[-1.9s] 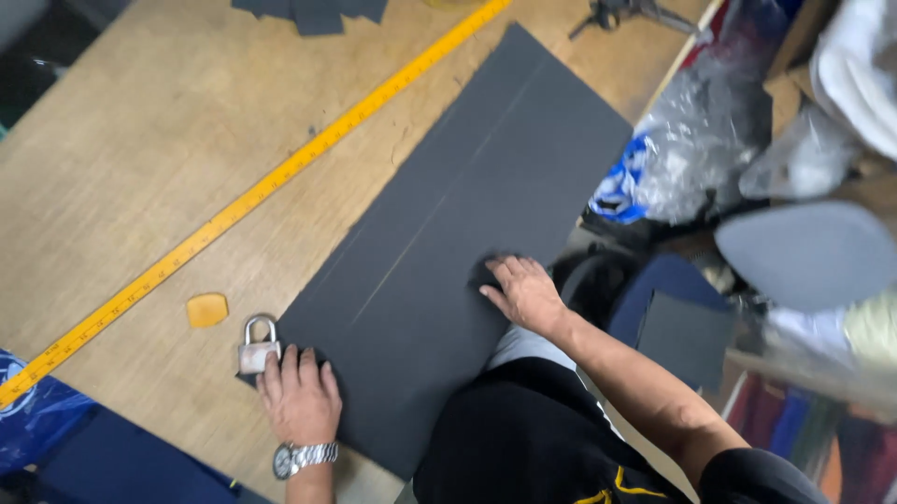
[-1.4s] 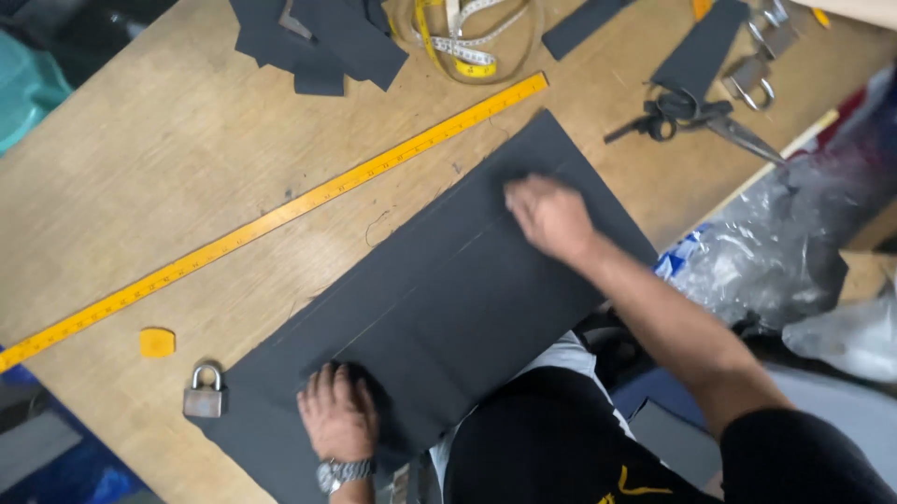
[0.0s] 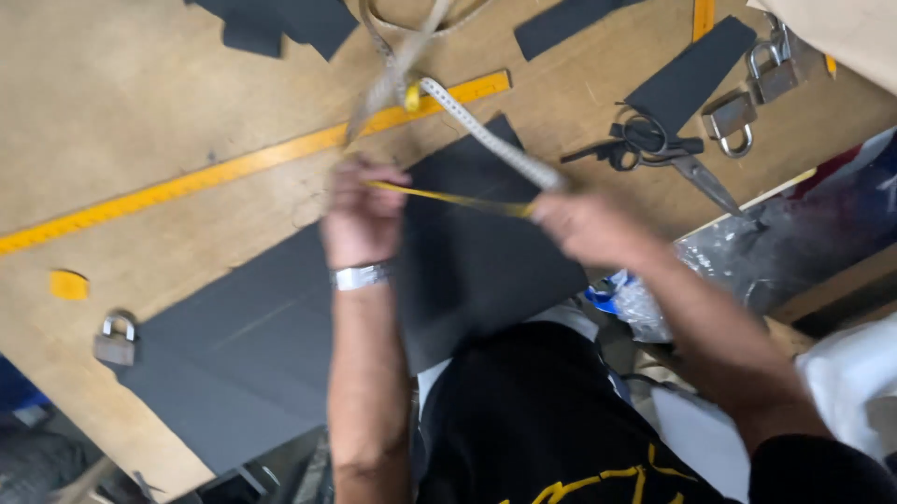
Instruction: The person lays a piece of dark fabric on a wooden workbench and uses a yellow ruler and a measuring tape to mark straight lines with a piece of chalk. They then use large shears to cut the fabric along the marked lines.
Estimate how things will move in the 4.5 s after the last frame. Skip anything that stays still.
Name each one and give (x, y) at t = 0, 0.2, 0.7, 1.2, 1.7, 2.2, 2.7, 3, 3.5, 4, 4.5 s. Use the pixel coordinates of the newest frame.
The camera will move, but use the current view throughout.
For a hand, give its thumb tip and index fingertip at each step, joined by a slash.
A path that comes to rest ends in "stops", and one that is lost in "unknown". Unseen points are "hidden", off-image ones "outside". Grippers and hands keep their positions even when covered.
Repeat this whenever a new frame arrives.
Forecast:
yellow and white measuring tape: (455, 140) (504, 148) (480, 185) (479, 185) (462, 190) (488, 174) (477, 180) (487, 182) stops
yellow tailor's chalk: (69, 284) (69, 284) (69, 284) (69, 284) (69, 284) (69, 284) (69, 284) (70, 278) (151, 343) (182, 337) (167, 315)
left hand: (363, 172)/(364, 176) (269, 233)/(278, 228) (237, 311)/(235, 308) (281, 309)/(245, 310) (275, 317)/(241, 317) (269, 316)/(235, 315) (155, 336)/(134, 330) (78, 287)/(62, 291) (142, 350)/(138, 342) (187, 344)/(175, 346) (202, 365)/(195, 371)
right hand: (548, 225)/(538, 227) (624, 132)/(623, 139) (556, 132)/(575, 143) (553, 135)/(576, 144) (547, 141)/(575, 141) (564, 129)/(594, 121) (514, 148)/(526, 151) (289, 331)/(275, 310) (214, 349)/(190, 335) (217, 350)/(196, 334) (219, 344)/(201, 329)

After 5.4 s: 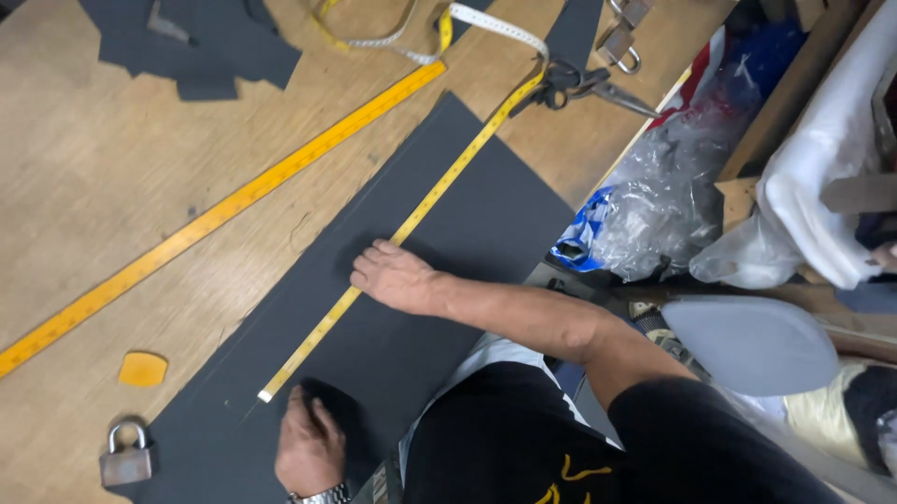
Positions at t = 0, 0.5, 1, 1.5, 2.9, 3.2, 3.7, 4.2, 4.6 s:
large piece of dark fabric: (357, 329) (357, 329) (357, 329) (357, 329) (325, 415) (298, 465) (306, 438) (294, 439) (286, 439)
yellow and white measuring tape: (451, 175) (443, 180) (457, 65) (548, 49) hidden hidden hidden hidden hidden
large metal shears: (596, 87) (638, 76) (623, 85) (520, 251) outside outside outside (116, 424) (82, 475)
left hand: (312, 399)/(297, 385) (339, 331)/(322, 330) (470, 64)/(458, 69) (483, 293)/(481, 270) outside outside outside (83, 453)/(68, 449) outside
right hand: (375, 276)/(366, 280) (594, 94)/(580, 94) (622, 122)/(630, 108) (538, 255)/(528, 238) (281, 491)/(270, 459) outside outside/(262, 488) outside/(271, 470) (216, 494)/(251, 460)

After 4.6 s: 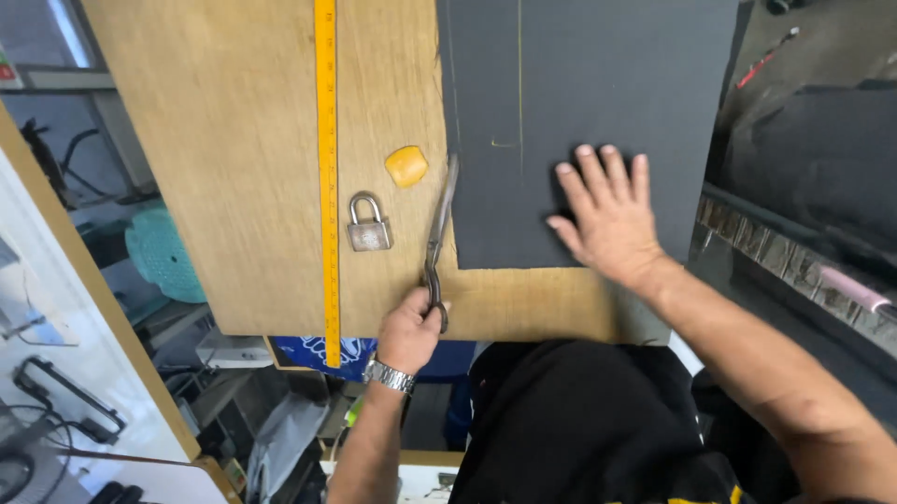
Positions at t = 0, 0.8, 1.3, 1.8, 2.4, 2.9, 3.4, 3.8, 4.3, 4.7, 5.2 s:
large piece of dark fabric: (582, 98) (586, 68) (586, 68) (586, 68) (586, 68) (586, 68) (586, 68) (586, 68) outside outside outside
large metal shears: (435, 245) (385, 165) (394, 156) (405, 152) (410, 151) (453, 204) (468, 218) (486, 230) (511, 220) (516, 230) (514, 235)
left hand: (444, 302)/(440, 304) (323, 199)/(325, 191) (327, 180)/(333, 184) (342, 176)/(349, 181) (351, 172)/(360, 176) (430, 272)/(416, 266) (470, 286)/(457, 276) (494, 291)/(479, 286) (521, 290)/(515, 287) (529, 295)/(516, 283) (523, 298)/(514, 290)
right hand: (553, 219)/(560, 166) (517, 222)/(537, 166) (519, 219)/(540, 162) (520, 219)/(542, 161) (520, 219)/(545, 162) (540, 226)/(558, 166) (505, 396)/(413, 395) (586, 191)/(548, 119) (573, 168)/(556, 95) (546, 98)/(520, 36) (494, 106)/(457, 43)

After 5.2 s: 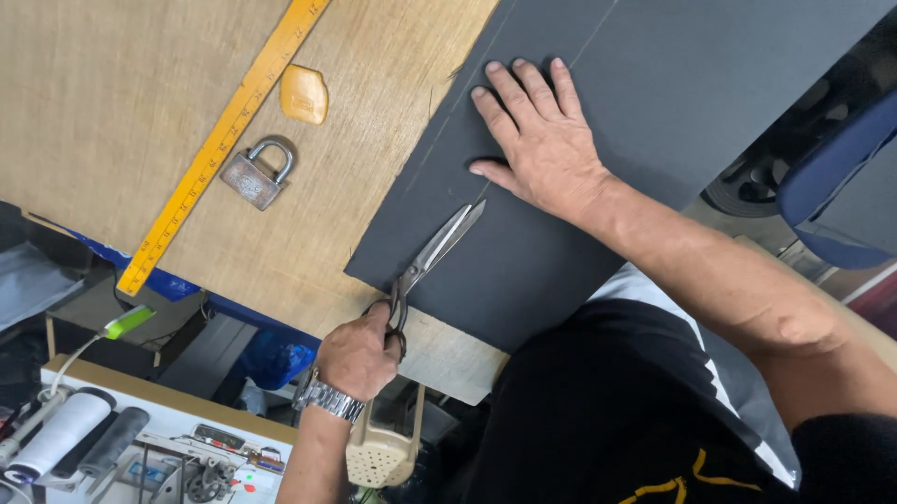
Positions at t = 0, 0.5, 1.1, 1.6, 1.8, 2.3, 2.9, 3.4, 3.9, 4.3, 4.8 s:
large piece of dark fabric: (631, 126) (607, 109) stops
large metal shears: (415, 273) (410, 280) (418, 277) (415, 281) (413, 278) (411, 279) (429, 276) (433, 272) (448, 253) (461, 231) (476, 212)
silver padlock: (258, 175) (258, 175) (373, 133) (467, 85) stops
left hand: (392, 336)/(387, 322) (398, 342)/(390, 332) (401, 341)/(394, 333) (391, 347)/(387, 337) (395, 340)/(389, 330) (390, 337)/(383, 328) (406, 339)/(405, 323) (409, 333)/(408, 326) (421, 316)/(426, 306) (430, 297)/(445, 284) (443, 277)/(459, 267)
right hand: (472, 168)/(479, 92) (300, 181)/(276, 149) (369, 147)/(363, 127) (514, 161)/(554, 105) (529, 198)/(565, 126) (531, 198)/(569, 125) (533, 198)/(571, 124) (536, 197)/(572, 125) (537, 194)/(575, 124) (537, 195)/(577, 123) (549, 189)/(588, 114)

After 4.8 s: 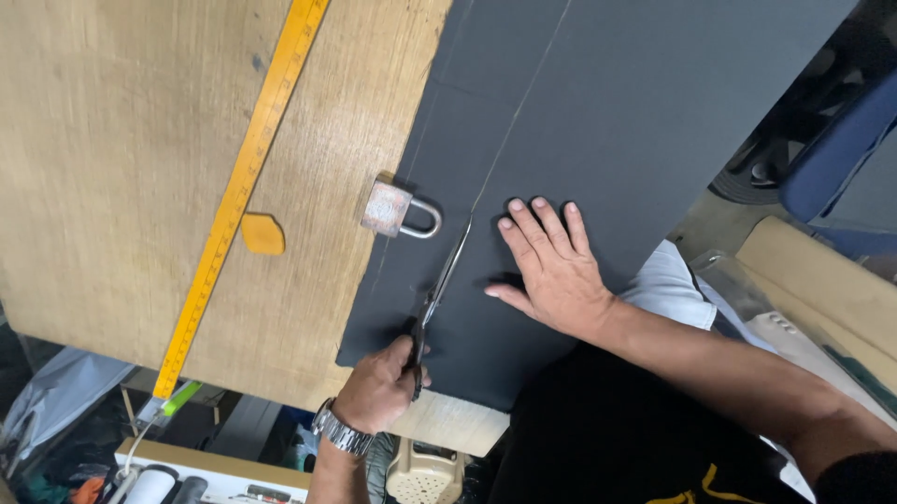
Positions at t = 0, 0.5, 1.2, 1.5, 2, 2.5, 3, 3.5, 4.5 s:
large metal shears: (435, 300) (443, 275) (474, 213) (486, 193) (514, 139) (548, 67) outside outside outside
left hand: (410, 368)/(425, 356) (414, 350)/(433, 337) (454, 310)/(454, 289) (451, 294)/(467, 283) (473, 260)/(481, 249) (501, 218)/(503, 211) (525, 166)/(524, 163) (552, 103)/(556, 107) outside
right hand: (485, 287)/(505, 218) (573, 144)/(631, 25) (576, 138)/(635, 20) (575, 136)/(638, 18) outside outside outside outside outside

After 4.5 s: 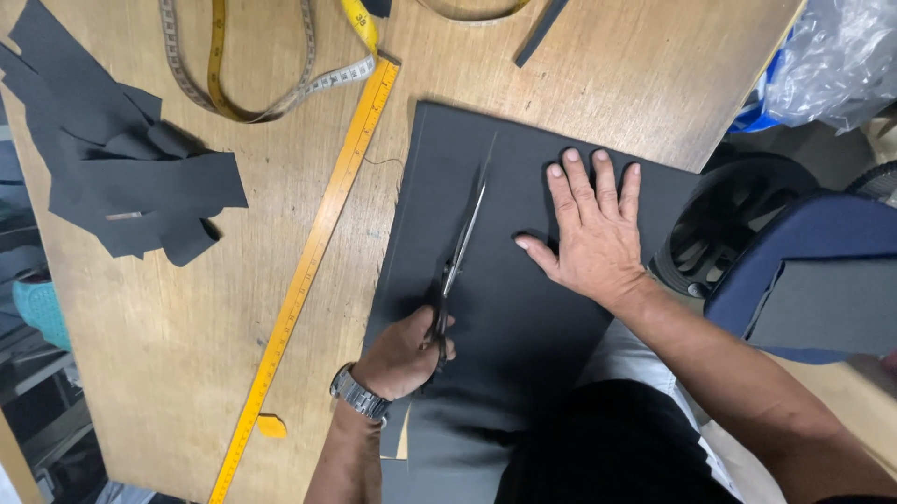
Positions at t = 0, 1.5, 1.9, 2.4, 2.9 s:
large piece of dark fabric: (505, 287) (535, 269) (536, 291) (519, 309) (557, 227)
large metal shears: (451, 273) (332, 478) outside outside outside
left hand: (456, 351)/(455, 330) (385, 482)/(364, 471) (389, 503)/outside (502, 477)/(497, 479) outside/(519, 493)
right hand: (519, 239)/(550, 168) (521, 261)/(554, 187) (566, 244)/(581, 241) (562, 392)/(562, 384) outside/(592, 481)

